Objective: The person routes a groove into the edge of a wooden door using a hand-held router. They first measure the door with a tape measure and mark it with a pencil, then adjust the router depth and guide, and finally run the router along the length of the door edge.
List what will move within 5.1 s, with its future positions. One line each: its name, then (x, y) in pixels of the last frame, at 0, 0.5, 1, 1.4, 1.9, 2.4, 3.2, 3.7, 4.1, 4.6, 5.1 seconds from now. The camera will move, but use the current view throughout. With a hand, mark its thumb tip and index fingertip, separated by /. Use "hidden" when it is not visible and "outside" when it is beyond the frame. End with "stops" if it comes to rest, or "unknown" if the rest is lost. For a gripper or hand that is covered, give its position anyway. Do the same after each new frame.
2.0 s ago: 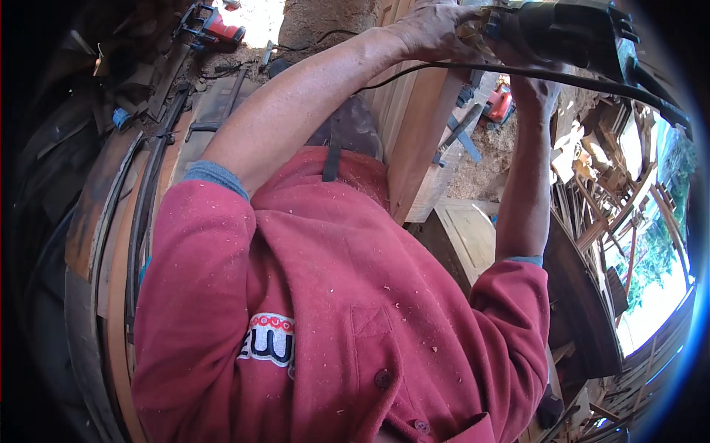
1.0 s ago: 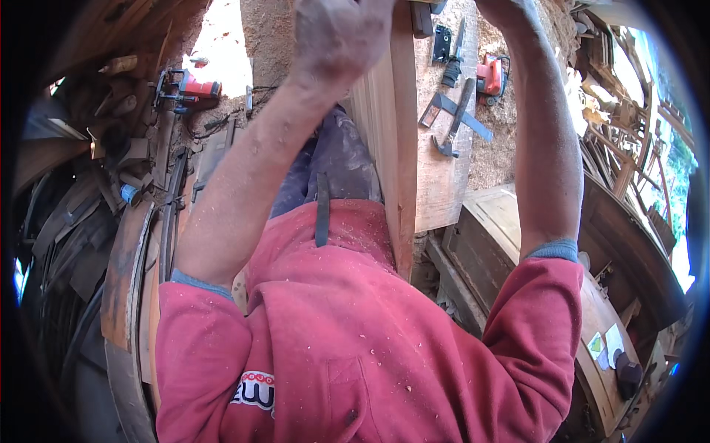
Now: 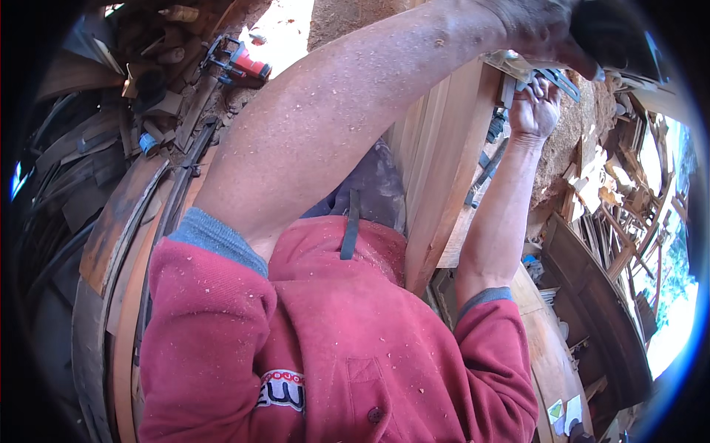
black and teal trim router with edge guide: (593, 39) (594, 39) (592, 37) (581, 30) (581, 26) (568, 29) (577, 27) (582, 25) (579, 28) (587, 30) (580, 31)
left hand: (595, 73)/outside (589, 76)/(585, 2) (579, 68)/outside (579, 57)/outside (570, 59)/outside (555, 60)/outside unknown
right hand: (559, 82)/(551, 79) (570, 107)/(578, 103) (553, 88)/(554, 68) (554, 87)/(556, 68) (553, 87)/(555, 67) (553, 85)/(556, 65) (546, 96)/(556, 85) (565, 93)/(548, 76) (556, 84)/(542, 66) (555, 79)/(548, 81) (554, 79)/(548, 79)

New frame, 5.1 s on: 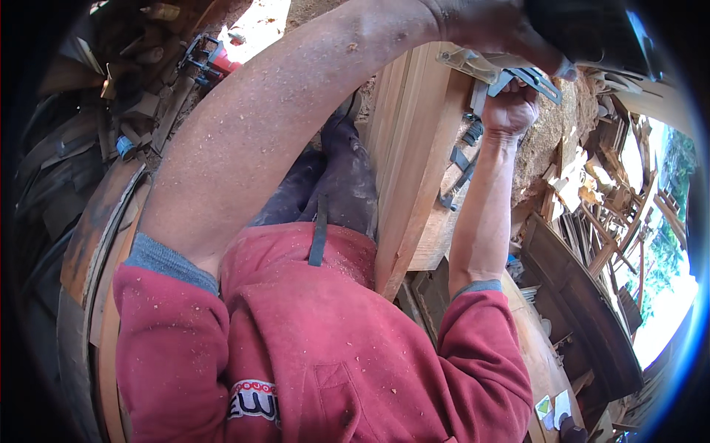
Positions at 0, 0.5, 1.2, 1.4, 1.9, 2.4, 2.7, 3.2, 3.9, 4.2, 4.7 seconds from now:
black and teal trim router with edge guide: (571, 31) (582, 32) (628, 92) (571, 65) (500, 24) (509, 26) (517, 28) stops
black power cord with plug: hidden outside outside outside outside outside hidden hidden outside outside (200, 33)
left hand: (569, 74)/outside (569, 83)/(595, 34) (634, 139)/(611, 77) (574, 153)/(582, 92) (351, 121)/(334, 87) (322, 72)/(310, 99) unknown
right hand: (538, 81)/(532, 81) (534, 85)/(526, 91) (573, 105)/(609, 88) (540, 74)/(580, 68) (500, 45)/(506, 19) (505, 43)/(514, 17) (501, 44)/(503, 42) (382, 44)/outside unknown

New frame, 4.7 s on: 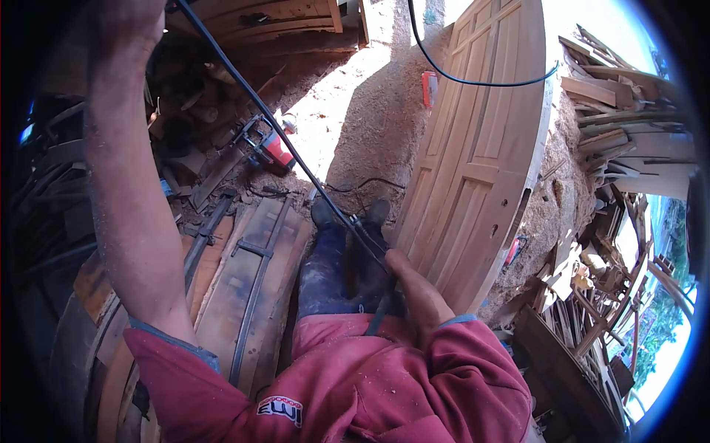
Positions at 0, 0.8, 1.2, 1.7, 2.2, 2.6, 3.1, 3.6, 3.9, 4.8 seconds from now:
black and teal trim router with edge guide: (532, 178) (532, 178) (532, 178) (532, 178) (532, 178) (532, 178) (532, 178) (532, 178) (539, 184) (528, 210)
black power cord with plug: (266, 116) (374, 98) (354, 167) (370, 173) (372, 173) (369, 166) (535, 121) stops
white power strip: (315, 189) (315, 189) (324, 186) (325, 195) (338, 201) (337, 197) hidden hidden hidden hidden
claw hammer with dark handle: (475, 287) (475, 287) (475, 287) (475, 287) (475, 287) (475, 287) (475, 287) (475, 287) (482, 281) (468, 305)
right hand: (389, 259)/(388, 259) (372, 196)/(382, 182) (374, 205)/(378, 189) (350, 187)/(353, 186) (350, 192)/(354, 194) (346, 189)/(348, 186) (362, 165)/(371, 149) (521, 217)/(523, 212) (473, 279)/(480, 279) (452, 307)/(453, 312)

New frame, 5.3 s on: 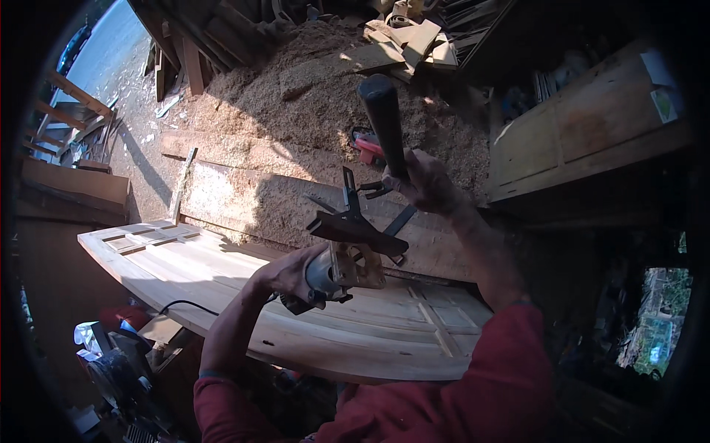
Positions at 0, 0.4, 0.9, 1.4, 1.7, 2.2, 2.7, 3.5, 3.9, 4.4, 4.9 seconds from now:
black and teal trim router with edge guide: (327, 275) (337, 281) (340, 283) (351, 299) (321, 271) (240, 291) (234, 309) (224, 301) (218, 280) (234, 264) (239, 259)
claw hammer with dark handle: (388, 138) (407, 136) (402, 164) (396, 186) (436, 197) (432, 236) (410, 317) (410, 317) (410, 317) (410, 317) hidden
left hand: (322, 308)/(339, 257) (334, 316)/(352, 266) (338, 313)/(353, 268) (347, 321)/(359, 285) (319, 296)/(322, 261) (246, 308)/(238, 282) (259, 353)/(247, 344) (161, 395)/(148, 362) (155, 359)/(155, 342) (216, 362)/(215, 356) (287, 338)/(295, 324)
right hand: (391, 177)/(394, 159) (398, 184)/(400, 162) (394, 197)/(396, 178) (397, 221)/(405, 202) (429, 222)/(438, 213) (418, 214)/(429, 199) (274, 359)/(245, 324) (235, 349)/(223, 327) (239, 327)/(224, 309) (254, 332)/(228, 300) (267, 323)/(243, 299)

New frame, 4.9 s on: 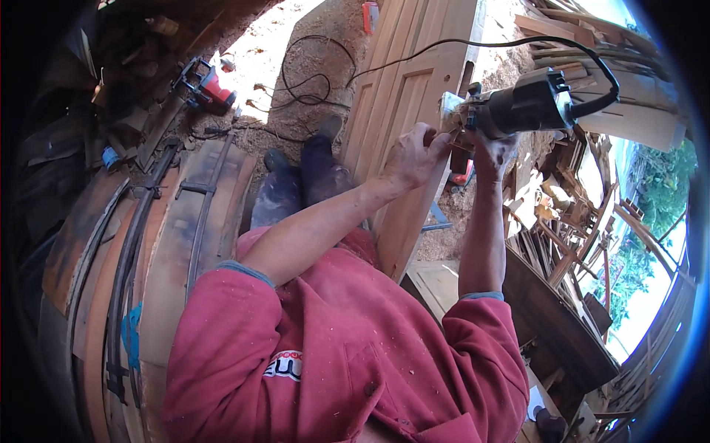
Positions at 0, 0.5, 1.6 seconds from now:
black and teal trim router with edge guide: (513, 111) (518, 128) (517, 133)

